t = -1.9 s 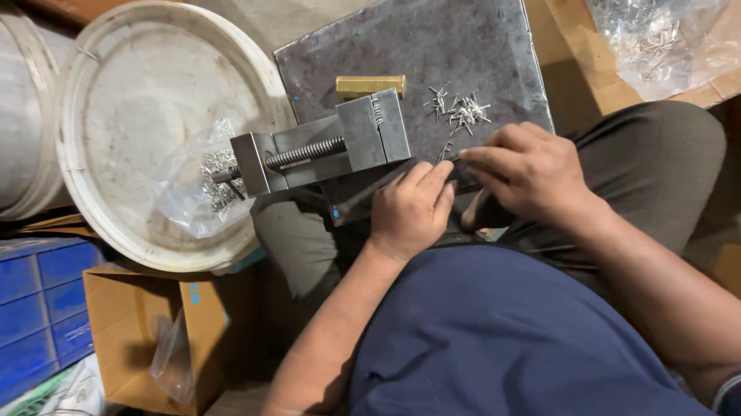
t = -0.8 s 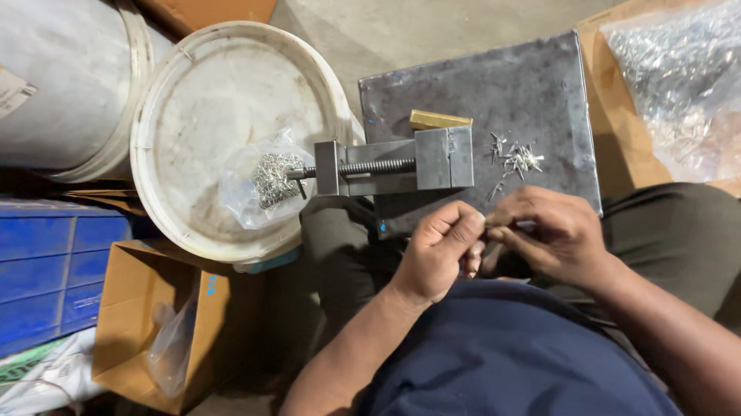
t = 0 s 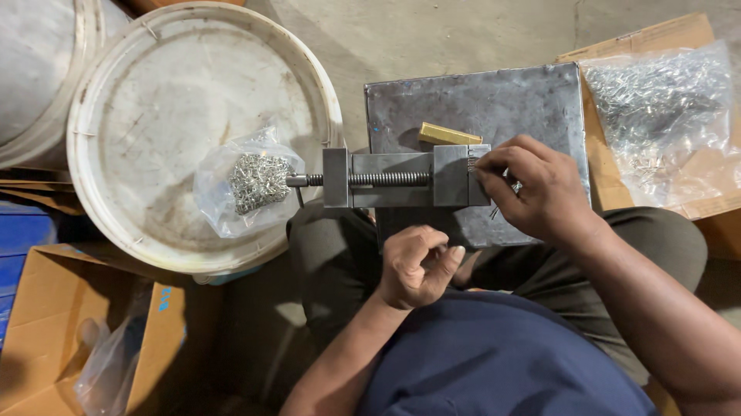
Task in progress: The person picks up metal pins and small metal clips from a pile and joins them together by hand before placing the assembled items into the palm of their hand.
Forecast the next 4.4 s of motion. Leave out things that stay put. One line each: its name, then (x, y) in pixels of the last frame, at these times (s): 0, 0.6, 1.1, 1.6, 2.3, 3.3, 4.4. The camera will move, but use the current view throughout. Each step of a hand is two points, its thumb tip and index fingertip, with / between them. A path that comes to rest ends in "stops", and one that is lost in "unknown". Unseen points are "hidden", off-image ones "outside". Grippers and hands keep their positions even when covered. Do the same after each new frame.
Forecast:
small metal pin: (474, 169) (457, 158) (449, 160) (446, 160) (449, 153) hidden hidden
small metal pin: hidden hidden hidden hidden hidden (496, 213) (511, 233)
left hand: (461, 246)/(446, 244) (445, 239)/(430, 229) (435, 233)/(420, 225) (433, 234)/(420, 226) (435, 235)/(421, 228) (479, 241)/(467, 235) (506, 233)/(503, 246)
right hand: (479, 175)/(482, 166) (466, 165)/(469, 156) (458, 163)/(463, 157) (454, 165)/(459, 159) (458, 159)/(462, 152) (506, 218)/(506, 208) (516, 242)/(515, 230)

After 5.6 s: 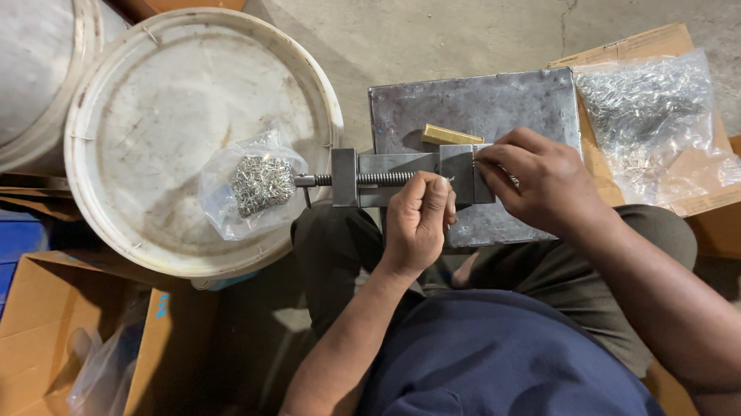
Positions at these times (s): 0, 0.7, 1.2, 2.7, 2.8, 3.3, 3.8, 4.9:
small bunch of metal pins: hidden hidden hidden hidden hidden hidden (527, 182) (533, 219)
left hand: (444, 181)/(452, 196) (435, 187)/(443, 209) (435, 187)/(446, 210) (441, 192)/(446, 197) (442, 193)/(447, 198) (469, 226)/(469, 227) (537, 264)/(526, 244) (517, 194)/(545, 205)
right hand: (483, 168)/(485, 157) (496, 162)/(501, 156) (485, 162)/(492, 155) (487, 168)/(492, 161) (487, 168)/(490, 161) (556, 176)/(559, 164) (537, 186)/(541, 181) (555, 230)/(555, 215)

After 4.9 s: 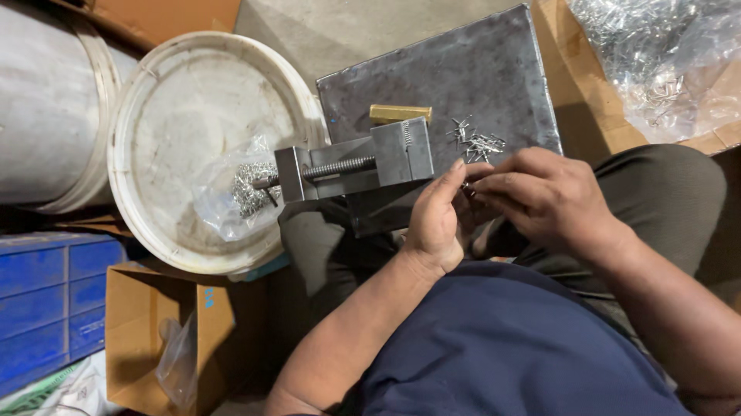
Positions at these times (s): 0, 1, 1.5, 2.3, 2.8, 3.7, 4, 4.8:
small bunch of metal pins: (468, 188) (387, 203) (348, 211) (348, 208) (353, 211) (360, 211) (372, 215) hidden
small metal pin: hidden (418, 195) (399, 144) (399, 142) (398, 141) hidden hidden hidden
left hand: (454, 164)/(488, 170) (409, 199)/(419, 206) (323, 193)/(352, 186) (319, 190)/(353, 182) (325, 192)/(357, 182) (314, 200)/(361, 181) (320, 202)/(376, 183) (346, 199)/(389, 194)
right hand: (486, 197)/(479, 183) (429, 197)/(430, 193) (412, 149)/(408, 141) (408, 150)/(402, 137) (412, 158)/(400, 140) (403, 202)/(394, 186) (378, 222)/(365, 202) (380, 222)/(374, 209)

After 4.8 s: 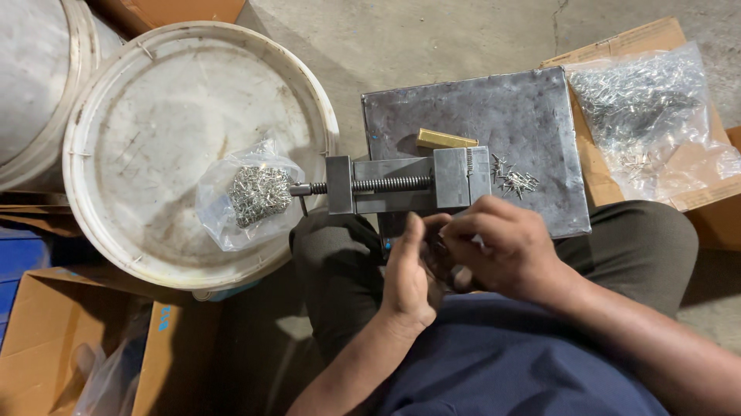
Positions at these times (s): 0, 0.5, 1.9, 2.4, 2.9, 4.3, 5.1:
small bunch of metal pins: hidden hidden (423, 235) (421, 235) (433, 254) hidden hidden
small metal pin: hidden (459, 233) (473, 171) (472, 166) hidden hidden hidden
small metal pin: hidden hidden hidden hidden hidden (461, 243) (476, 175)
left hand: (410, 218)/(452, 218) (442, 236)/(451, 249) (387, 210)/(431, 221) (384, 211)/(430, 218) (373, 229)/(438, 226) (451, 245)/(455, 255) (405, 220)/(428, 230)
right hand: (452, 245)/(451, 231) (464, 244)/(465, 225) (482, 175)/(484, 167) (480, 174)/(476, 162) (466, 268)/(465, 250) (465, 248)/(474, 240) (485, 178)/(489, 173)

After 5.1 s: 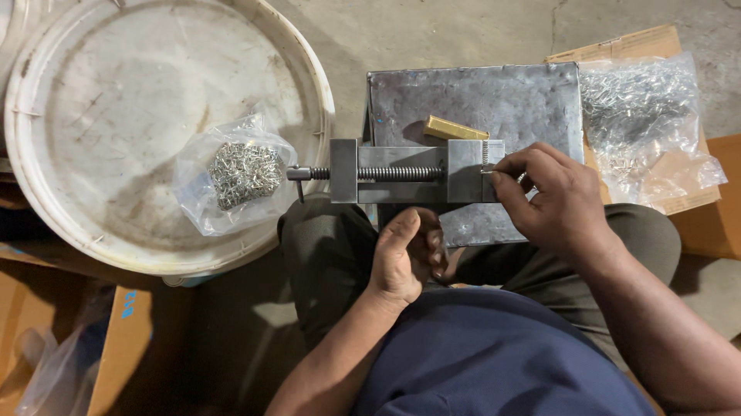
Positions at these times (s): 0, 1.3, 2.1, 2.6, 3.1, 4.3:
left hand: (409, 215)/(430, 226) (412, 212)/(434, 223) (353, 211)/(440, 188) (411, 217)/(455, 210) (422, 215)/(447, 231) (383, 222)/(455, 201)
right hand: (497, 176)/(501, 171) (498, 174)/(505, 168) (467, 239)/(462, 222) (471, 259)/(466, 241) (507, 207)/(512, 200) (452, 263)/(448, 246)

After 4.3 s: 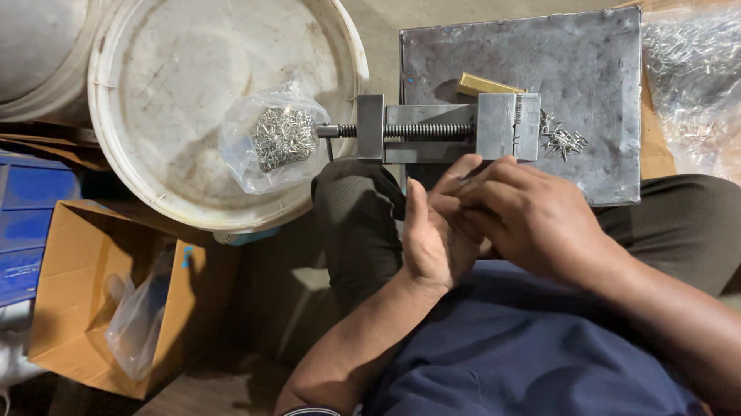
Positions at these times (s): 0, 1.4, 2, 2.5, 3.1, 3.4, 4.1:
small metal pin: hidden hidden hidden hidden (500, 192) (491, 190) (522, 143)
left hand: (403, 179)/(478, 159) (438, 169)/(468, 179) (399, 174)/(458, 168) (405, 194)/(467, 174) (488, 195)/(493, 202) (480, 187)/(483, 195) (455, 165)/(462, 178)
right hand: (470, 220)/(467, 203) (532, 145)/(537, 134) (520, 193)/(527, 181) (479, 230)/(479, 212) (501, 214)/(509, 204) (498, 211)/(504, 197) (537, 151)/(544, 142)

